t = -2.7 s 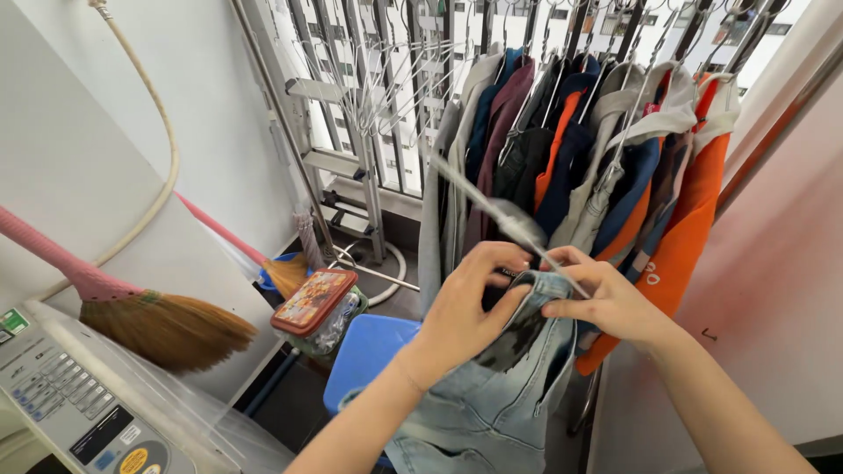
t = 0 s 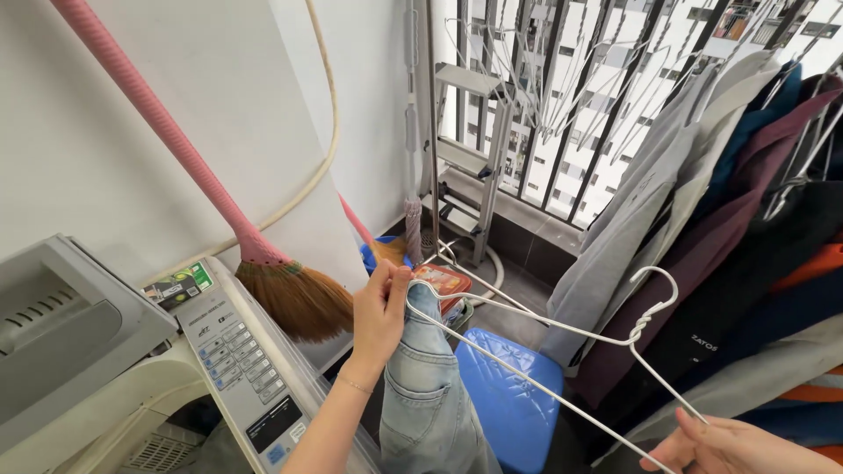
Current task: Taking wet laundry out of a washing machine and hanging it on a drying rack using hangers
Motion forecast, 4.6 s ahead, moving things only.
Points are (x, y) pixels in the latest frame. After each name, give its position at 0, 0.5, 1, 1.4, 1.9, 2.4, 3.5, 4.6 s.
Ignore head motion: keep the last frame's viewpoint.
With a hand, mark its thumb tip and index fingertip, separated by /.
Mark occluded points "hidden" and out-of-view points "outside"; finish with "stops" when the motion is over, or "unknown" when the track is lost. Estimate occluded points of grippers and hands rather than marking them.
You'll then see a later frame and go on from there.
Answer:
light blue denim shorts: (428, 395) (417, 394) (411, 378) (406, 364) (415, 384) (437, 374) (386, 368) (418, 360)
white wire hanger: (593, 362) (570, 386) (511, 360) (523, 334) (516, 370) (515, 351) (402, 322) (422, 293)
left hand: (406, 270)/(398, 297) (424, 285)/(404, 302) (368, 270)/(374, 284) (353, 265)/(383, 267) (322, 271)/(355, 276) (321, 265)/(352, 269) (264, 245)/(273, 262) (258, 280)/(289, 286)
right hand: (674, 412)/outside (652, 426)/outside (575, 376)/(537, 433) (523, 320)/(505, 285) (509, 346)/(498, 331) (596, 357)/(604, 344) (573, 447)/(542, 449) (540, 355)/(572, 347)

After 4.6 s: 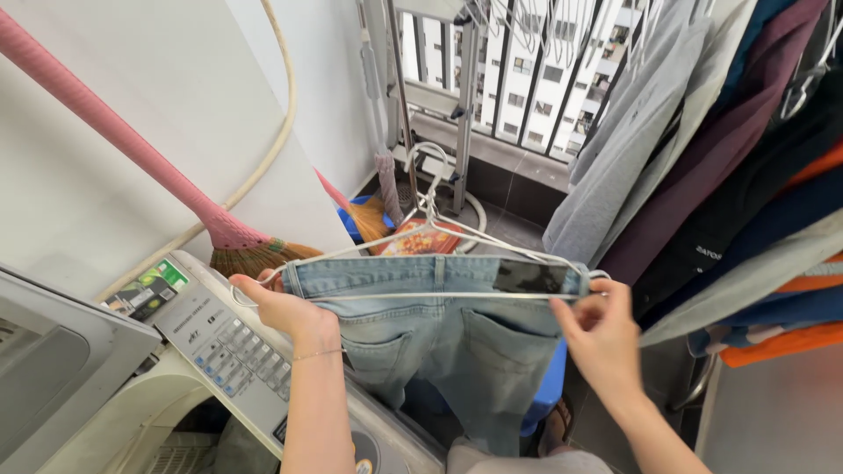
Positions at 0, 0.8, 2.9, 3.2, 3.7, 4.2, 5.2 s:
light blue denim shorts: (437, 329) (575, 229) (597, 117) (607, 96) (626, 91) (619, 119) (648, 47)
white wire hanger: (429, 257) (645, 192) (658, 64) (693, 15) (686, 1) (658, 77) (692, 30)
left hand: (236, 274)/(274, 275) (550, 145)/(546, 164) (571, 196)/(575, 183) (563, 170)/(572, 158) (576, 172)/(580, 159) (619, 152)/(619, 160) outside/(689, 31)
right hand: (562, 300)/(594, 286) (700, 216)/(661, 192) (642, 83)/(640, 73) (687, 17)/(684, 6) outside (652, 83)/(651, 76) (685, 65)/(648, 74)

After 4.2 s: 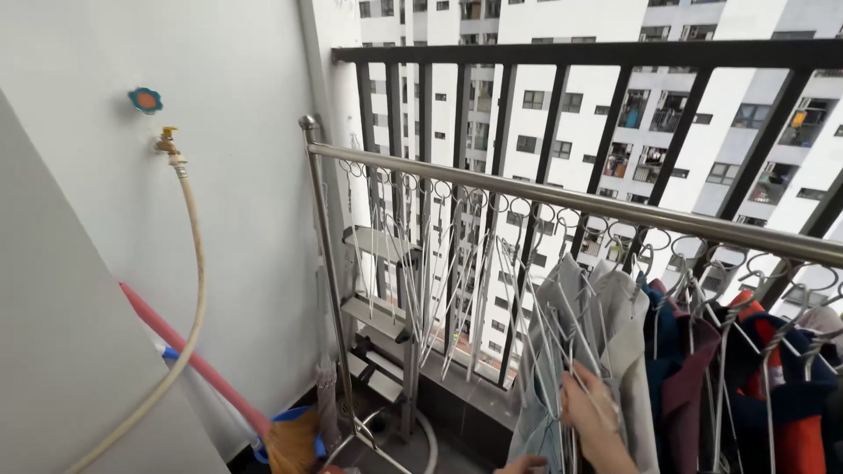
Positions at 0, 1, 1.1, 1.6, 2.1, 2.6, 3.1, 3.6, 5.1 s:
light blue denim shorts: (537, 408) (540, 361) (541, 355) (546, 342) (542, 340) (549, 380) outside hidden hidden
white wire hanger: (566, 375) (574, 362) (572, 355) (576, 316) (566, 301) (575, 336) (574, 395) hidden hidden
left hand: (543, 446)/(548, 451) (613, 368)/(572, 362) (585, 374)/(587, 384) (524, 377)/(537, 396) (526, 381)/(538, 400) (554, 442)/(550, 416) outside outside unknown
right hand: (566, 373)/(568, 359) (592, 365)/(562, 361) (579, 365)/(560, 359) (572, 320)/(566, 303) (566, 298)/(570, 284) (585, 360)/(579, 337) outside outside unknown

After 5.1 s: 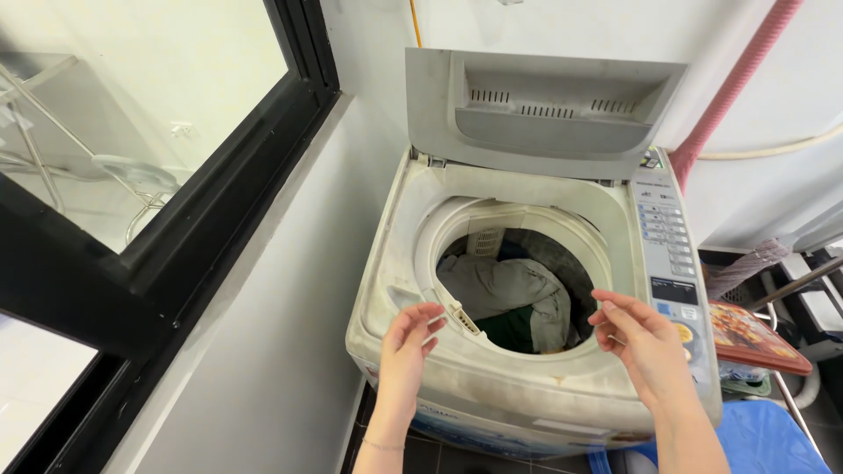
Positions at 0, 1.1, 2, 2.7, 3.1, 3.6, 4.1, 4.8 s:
light grey garment: (511, 290) (504, 294) (495, 245) (360, 350) (299, 421) (522, 456) outside outside
left hand: (422, 325)/(438, 312) (454, 284)/(468, 272) (482, 278)/(437, 255) (263, 352)/(281, 340) (86, 406)/(153, 376) (346, 361)/(374, 359) outside outside
right hand: (606, 306)/(593, 297) (509, 307)/(511, 307) (510, 222)/(506, 217) (368, 339)/(357, 330) (391, 380)/(386, 393) (675, 436)/(666, 432) outside outside

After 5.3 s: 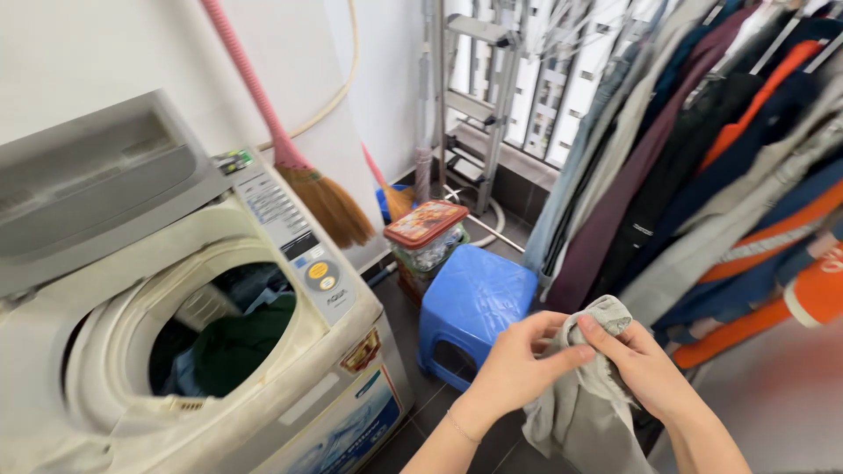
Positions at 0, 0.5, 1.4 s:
light grey garment: (586, 402) (516, 369) (499, 299)
left hand: (592, 350)/(587, 326) (548, 267)/(556, 270) (425, 192)/(442, 202)
right hand: (584, 318)/(562, 331) (558, 299)/(559, 318) (615, 299)/(601, 290)

